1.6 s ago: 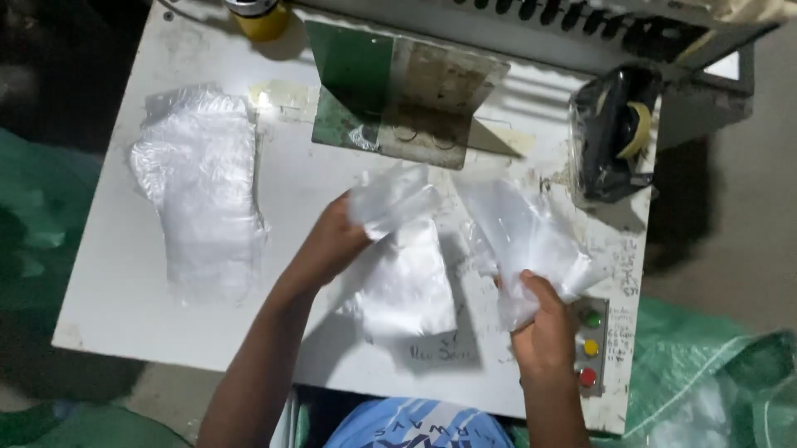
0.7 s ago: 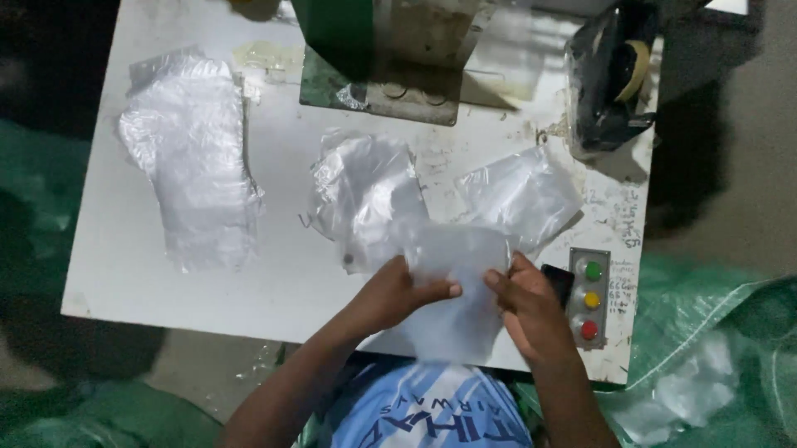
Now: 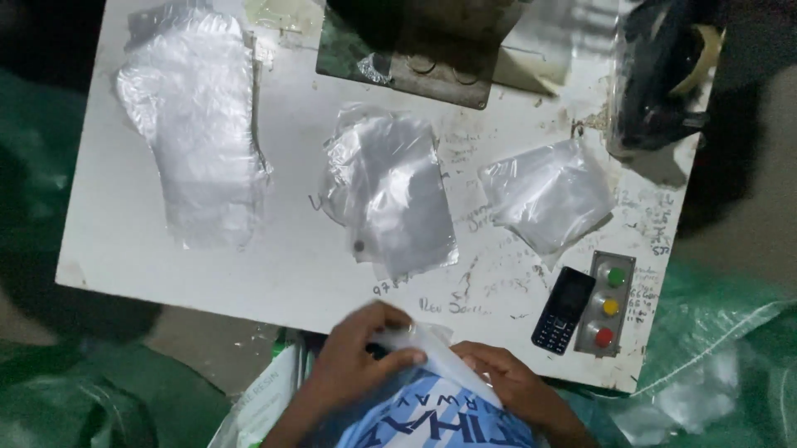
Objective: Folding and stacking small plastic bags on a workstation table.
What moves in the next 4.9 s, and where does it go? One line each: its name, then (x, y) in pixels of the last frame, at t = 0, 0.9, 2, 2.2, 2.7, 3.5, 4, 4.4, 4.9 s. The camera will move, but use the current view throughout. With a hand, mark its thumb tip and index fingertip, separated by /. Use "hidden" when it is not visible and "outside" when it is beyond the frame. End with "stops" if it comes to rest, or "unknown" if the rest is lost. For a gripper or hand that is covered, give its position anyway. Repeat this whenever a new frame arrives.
bundle of small clear plastic bags: (436, 355) (464, 313) (466, 307) (459, 300) (452, 321) (484, 272) (485, 291) (484, 304) (477, 326)
single long clear plastic bag: hidden hidden (357, 243) (403, 294) (417, 273) hidden hidden hidden hidden
left hand: (423, 354)/(409, 327) (452, 316)/(461, 271) (381, 267)/(367, 269) (391, 255)/(418, 260) (433, 283)/(435, 292) (467, 302)/(471, 279) (471, 277)/(492, 255) (476, 298)/(479, 284) (468, 305)/(467, 283)
right hand: (468, 356)/(446, 357) (479, 337)/(461, 305) (451, 312)/(454, 306) (448, 303)/(467, 275) (447, 333)/(433, 301) (505, 296)/(514, 273) (506, 284)/(505, 254) (487, 323)/(509, 275) (497, 306)/(495, 286)

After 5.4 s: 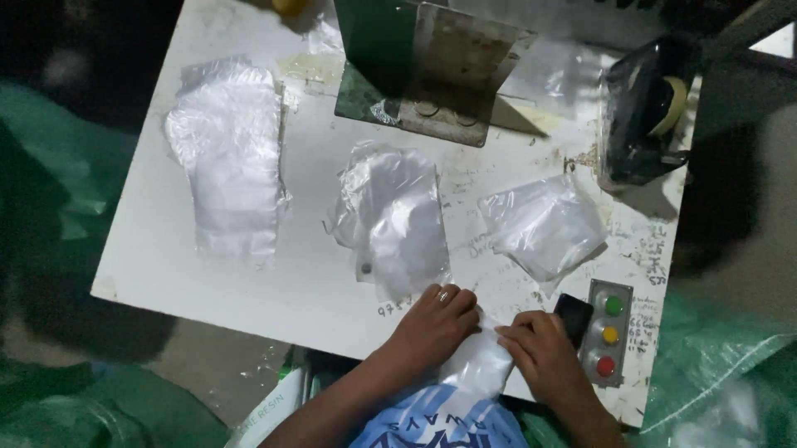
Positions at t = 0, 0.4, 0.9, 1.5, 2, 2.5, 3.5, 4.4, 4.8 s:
bundle of small clear plastic bags: (479, 357) (483, 360) (486, 305) (487, 317) (526, 386) hidden hidden hidden hidden
bundle of small clear plastic bags: (392, 218) (392, 218) (392, 218) (392, 218) (392, 218) (417, 219) (465, 371) (469, 350) (490, 319)
left hand: (478, 326)/(469, 318) (470, 318)/(464, 319) (472, 338)/(466, 342) (488, 347)/(481, 357) (514, 349)/(508, 339) (401, 203)/(374, 201) (462, 392)/(468, 382) (452, 342)/(465, 323) (247, 226)/(242, 223)
right hand: (503, 343)/(498, 328) (496, 334)/(499, 329) (705, 140)/(716, 146) (627, 270)/(616, 287) (535, 364)/(536, 342) unknown

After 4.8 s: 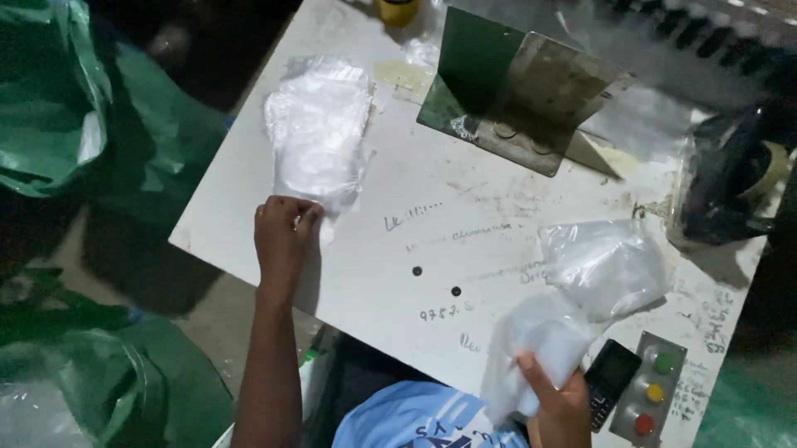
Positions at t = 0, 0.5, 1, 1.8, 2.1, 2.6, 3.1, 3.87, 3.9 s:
bundle of small clear plastic bags: (536, 348) (537, 350) (541, 352) (482, 348) (502, 356) (517, 375) (511, 375) (512, 318) (511, 314)
single long clear plastic bag: (311, 162) (320, 172) (357, 220) (462, 300) (481, 302) (481, 299) (484, 323) hidden hidden
left hand: (318, 212)/(313, 208) (312, 212)/(312, 217) (376, 244)/(376, 240) (475, 311)/(474, 309) (511, 329)/(496, 336) (515, 342)/(500, 340) (511, 401)/(498, 395) (506, 346)/(519, 306) (506, 345)/(517, 304)
right hand: (528, 353)/(542, 340) (529, 349)/(547, 332) (533, 346)/(548, 331) (493, 356)/(487, 332) (492, 368)/(493, 328) (514, 347)/(525, 333) (510, 385)/(514, 316) (510, 339)/(519, 325) (513, 335)/(521, 322)

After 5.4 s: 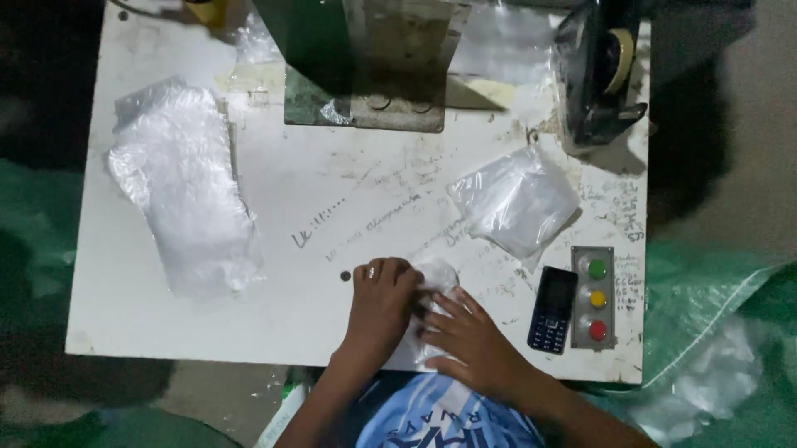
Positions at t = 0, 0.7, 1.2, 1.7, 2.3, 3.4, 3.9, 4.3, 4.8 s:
bundle of small clear plastic bags: (430, 311) (437, 348) (438, 342) (402, 301) (472, 299) hidden hidden hidden hidden
clear packet of plastic bags: (517, 202) (517, 202) (517, 202) (517, 202) (517, 202) (442, 338) (439, 343) (417, 299) (427, 306)
left hand: (415, 294)/(417, 280) (422, 315)/(419, 314) (418, 317)/(412, 317) (422, 331)/(411, 328) (472, 323)/(470, 322) (425, 308)/(432, 294) (422, 310)/(413, 311) (396, 327)/(393, 326) (420, 332)/(414, 335)
right hand: (429, 360)/(416, 324) (440, 325)/(452, 325) (560, 202)/(563, 190) (628, 149)/(632, 165) (485, 311)/(491, 311) (450, 330)/(449, 288) (449, 314)/(447, 293) (630, 90)/(634, 100) (637, 148)/(633, 163)

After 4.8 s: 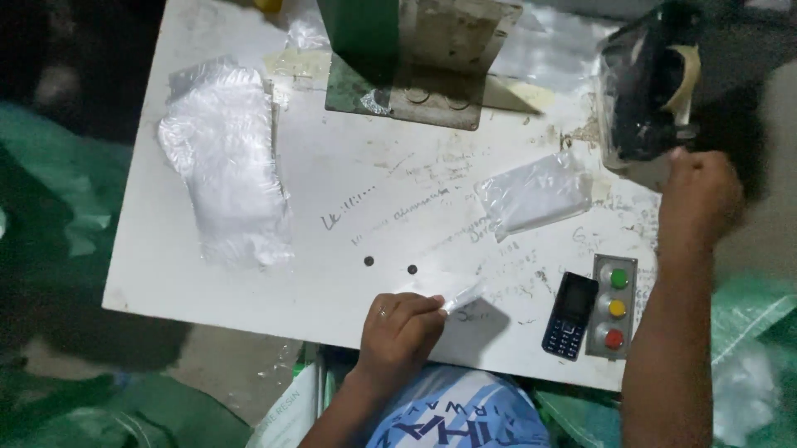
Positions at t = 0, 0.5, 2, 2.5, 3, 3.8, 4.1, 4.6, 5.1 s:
clear packet of plastic bags: (448, 295) (464, 281) hidden hidden hidden hidden hidden hidden hidden
bundle of small clear plastic bags: (545, 47) (545, 47) (512, 19) (549, 183) (548, 268) (479, 286) (450, 343) (455, 355) (433, 306)
bundle of small clear plastic bags: (305, 27) (305, 27) (303, 11) (305, 72) (401, 192) stops
left hand: (443, 317)/(437, 319) (475, 315)/(477, 314) outside (296, 96)/(291, 83) (446, 252)/(470, 199) (438, 346)/(439, 311) (436, 359)/(402, 386) (435, 343)/(415, 323) (423, 295)/(429, 302)
right hand: (672, 158)/(666, 173) (500, 296)/(512, 321) (543, 21)/(531, 22) (550, 193)/(591, 211) (527, 276)/(548, 262) (491, 337)/(497, 313) (493, 327)/(487, 303) (483, 355)/(459, 325) (436, 329)/(439, 295)

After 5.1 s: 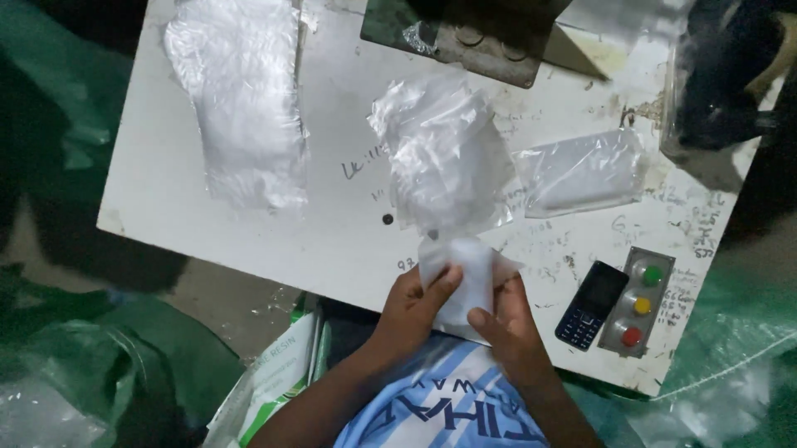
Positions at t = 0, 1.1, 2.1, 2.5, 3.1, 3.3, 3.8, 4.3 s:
bundle of small clear plastic bags: (463, 284) (512, 281) (486, 304) (482, 342) (504, 273) (503, 269) (493, 300) (477, 315)
single long clear plastic bag: hidden (339, 188) (421, 262) (447, 269) hidden hidden hidden hidden
left hand: (461, 273)/(464, 280) (334, 230)/(337, 214) (475, 282)/(466, 282) (525, 312)/(520, 304) (492, 298)/(508, 268) (491, 292)/(502, 258) (490, 282)/(497, 278) (475, 286)/(473, 271)
right hand: (466, 310)/(470, 272) (497, 286)/(501, 275) (470, 309)/(463, 286) (490, 311)/(472, 292) (529, 285)/(517, 280) (510, 284)/(515, 268) (499, 322)/(513, 289) (493, 301)/(493, 279)

